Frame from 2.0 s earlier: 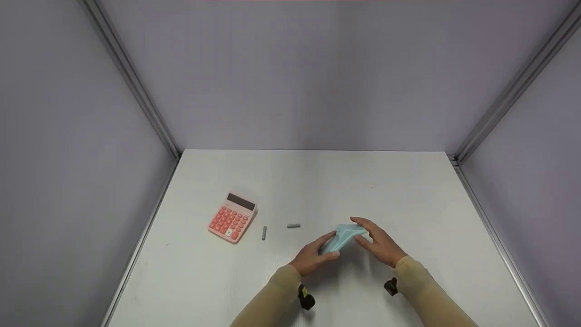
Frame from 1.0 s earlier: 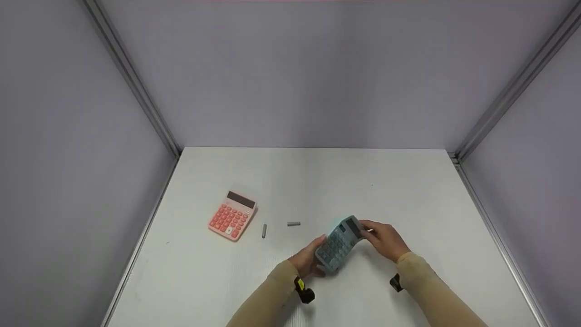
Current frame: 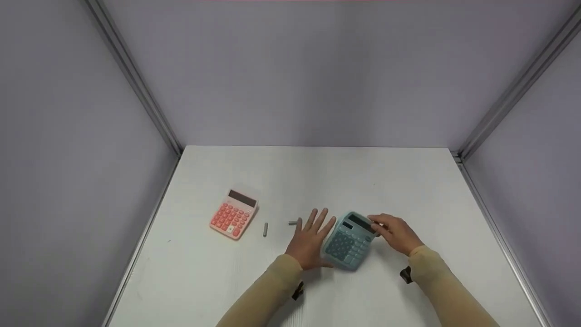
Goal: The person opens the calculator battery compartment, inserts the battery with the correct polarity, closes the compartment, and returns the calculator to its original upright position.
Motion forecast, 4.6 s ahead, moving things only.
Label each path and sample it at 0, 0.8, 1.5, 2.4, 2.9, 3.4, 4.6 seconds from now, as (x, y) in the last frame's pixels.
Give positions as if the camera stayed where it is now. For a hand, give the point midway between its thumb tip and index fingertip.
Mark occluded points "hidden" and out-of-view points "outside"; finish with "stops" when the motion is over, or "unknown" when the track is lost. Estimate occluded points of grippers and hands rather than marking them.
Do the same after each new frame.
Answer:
light blue calculator: (350, 241) (362, 244) (363, 229) (360, 225) stops

